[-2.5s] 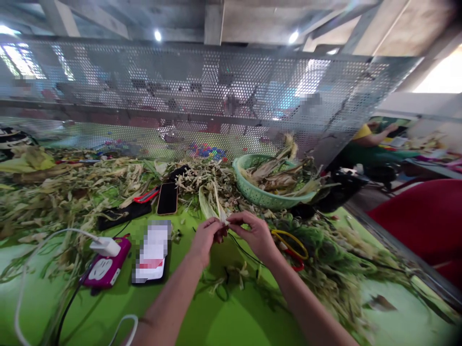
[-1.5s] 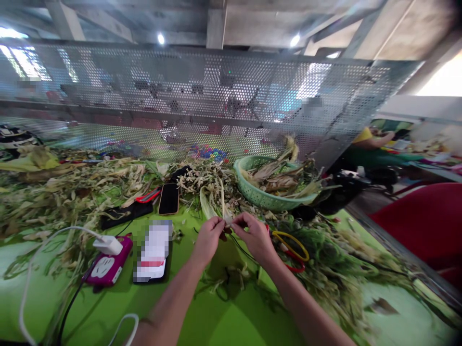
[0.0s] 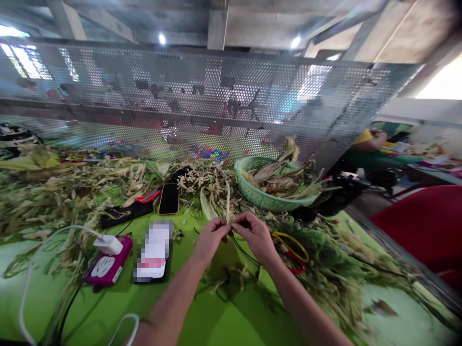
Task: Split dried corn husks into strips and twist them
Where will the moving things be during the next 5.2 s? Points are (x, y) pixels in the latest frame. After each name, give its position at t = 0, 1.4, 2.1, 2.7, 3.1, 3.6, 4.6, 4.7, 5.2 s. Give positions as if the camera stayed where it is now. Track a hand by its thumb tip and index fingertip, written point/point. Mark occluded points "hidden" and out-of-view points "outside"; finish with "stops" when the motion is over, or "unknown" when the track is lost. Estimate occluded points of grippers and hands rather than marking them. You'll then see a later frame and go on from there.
pale corn husk strip: (228, 211) (227, 212) (226, 210) (222, 212) (229, 211) (235, 221) (239, 222) (241, 222) (225, 210)
left hand: (232, 225)/(230, 231) (229, 221)/(227, 228) (228, 221)/(226, 227) (227, 225)/(223, 226) (230, 224)/(227, 226) (232, 225)/(229, 227) (227, 224)/(226, 225) (228, 224)/(227, 224) (218, 215)/(214, 217)
right hand: (233, 223)/(234, 224) (233, 226)/(233, 226) (233, 225)/(233, 226) (231, 226)/(230, 225) (233, 223)/(234, 223) (231, 224)/(232, 224) (233, 221)/(234, 227) (237, 219)/(236, 228) (278, 230)/(276, 228)

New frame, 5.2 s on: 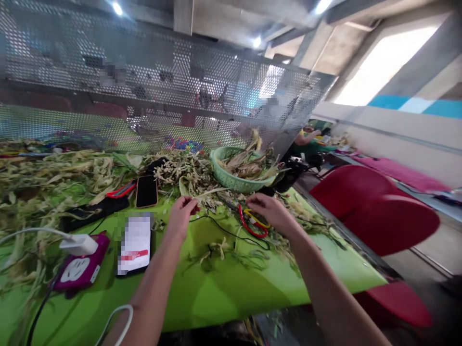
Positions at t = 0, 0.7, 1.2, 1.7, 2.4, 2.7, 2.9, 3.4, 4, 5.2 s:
pale corn husk strip: (205, 194) (199, 189) (201, 193) (204, 197) (198, 202) (200, 203) (201, 202) (217, 200) (228, 189) (214, 207)
red and yellow scissors: (250, 218) (245, 218) (229, 223) (228, 224) (243, 215) (254, 220) stops
twisted corn husk sprig: (215, 249) (215, 249) (215, 249) (215, 249) (215, 249) (215, 249) (215, 249) (215, 249) (216, 232) (206, 218)
left hand: (199, 200)/(196, 202) (194, 196)/(193, 200) (198, 198)/(195, 201) (201, 199)/(198, 203) (200, 200)/(199, 204) (202, 201)/(200, 203) (203, 202)/(201, 205) (217, 211)/(214, 209) (222, 237)/(219, 231) (217, 212)/(211, 206)
right hand: (249, 206)/(247, 204) (244, 220)/(238, 207) (220, 227)/(218, 213) (217, 225)/(215, 215) (241, 210)/(237, 204) (203, 206)/(203, 203) (203, 205)/(204, 205) (222, 199)/(221, 200) (232, 193)/(232, 194) (219, 208)/(219, 209)

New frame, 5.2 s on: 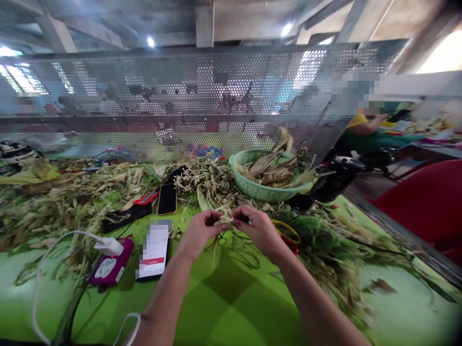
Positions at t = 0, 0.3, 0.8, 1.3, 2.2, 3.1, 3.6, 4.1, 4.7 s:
pale corn husk strip: (227, 219) (229, 219) (230, 217) (226, 215) (204, 205) (208, 209) stops
twisted corn husk sprig: (219, 231) (221, 230) (224, 227) (220, 227) (202, 218) (203, 219) stops
thin dark green wire: (240, 250) (240, 250) (240, 250) (240, 250) (222, 229) (222, 228) (220, 227) stops
left hand: (230, 225)/(225, 218) (229, 223)/(227, 218) (230, 220)/(229, 218) (228, 219)/(226, 217) (205, 205)/(202, 204) (208, 208)/(206, 206) stops
right hand: (232, 220)/(233, 221) (233, 221)/(232, 221) (234, 221)/(235, 222) (232, 218)/(232, 218) (225, 246)/(223, 246) (226, 234)/(226, 234) (226, 228)/(224, 228) (226, 229)/(219, 227) (221, 226)/(218, 226)

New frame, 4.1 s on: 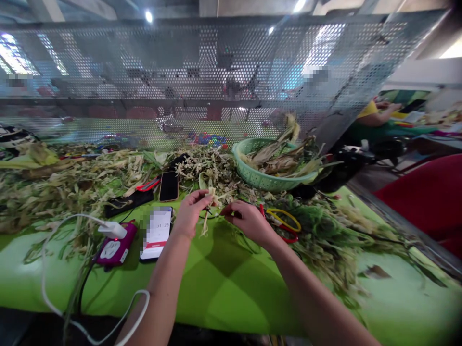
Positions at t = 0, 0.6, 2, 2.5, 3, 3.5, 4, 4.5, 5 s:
pale corn husk strip: (213, 196) (211, 198) (220, 202) (216, 201) (226, 203) (227, 207) (223, 201) (228, 212) (221, 202)
twisted corn husk sprig: (209, 209) (206, 209) (212, 212) (209, 212) (220, 215) (220, 218) (216, 212) (222, 222) (216, 213)
thin dark green wire: (223, 214) (220, 214) (235, 209) (232, 212) (236, 215) (235, 218) (231, 214) (233, 219) (226, 214)
left hand: (214, 197)/(212, 193) (211, 196)/(211, 194) (219, 204)/(218, 201) (216, 202)/(215, 199) (226, 208)/(224, 205) (230, 209)/(227, 207) (223, 204)/(220, 204) (232, 220)/(232, 219) (221, 203)/(217, 202)
right hand: (229, 216)/(222, 214) (223, 213)/(220, 214) (240, 208)/(231, 191) (235, 202)/(236, 205) (235, 204)/(234, 206) (230, 208)/(232, 210) (234, 208)/(232, 205) (233, 208)/(232, 210) (230, 210)/(225, 211)

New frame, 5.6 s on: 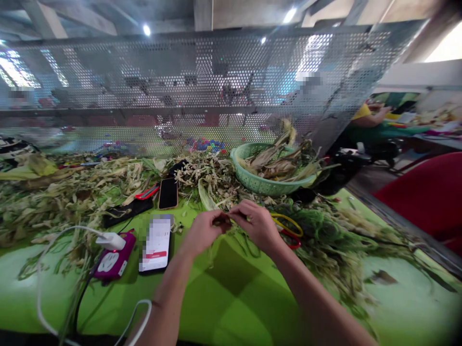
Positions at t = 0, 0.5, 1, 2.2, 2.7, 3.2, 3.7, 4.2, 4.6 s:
pale corn husk strip: (225, 216) (220, 209) (223, 214) (223, 207) (223, 209) (228, 205) (229, 206) (231, 212) (227, 212)
twisted corn husk sprig: (220, 228) (216, 222) (220, 223) (219, 220) (221, 216) (223, 211) (223, 212) (226, 216) (223, 219)
thin dark green wire: (232, 229) (225, 221) (228, 227) (226, 223) (228, 222) (233, 219) stops
left hand: (232, 227)/(232, 224) (222, 211)/(219, 209) (223, 220)/(227, 220) (223, 215)/(224, 212) (220, 214)/(226, 209) (220, 209)/(223, 199) (227, 214)/(227, 204) (231, 216)/(234, 217) (225, 213)/(227, 214)
right hand: (232, 214)/(229, 217) (230, 217)/(226, 220) (228, 220)/(227, 226) (228, 220)/(228, 227) (227, 214)/(224, 213) (235, 208)/(233, 211) (233, 209)/(233, 214) (230, 211)/(232, 218) (230, 216)/(231, 217)

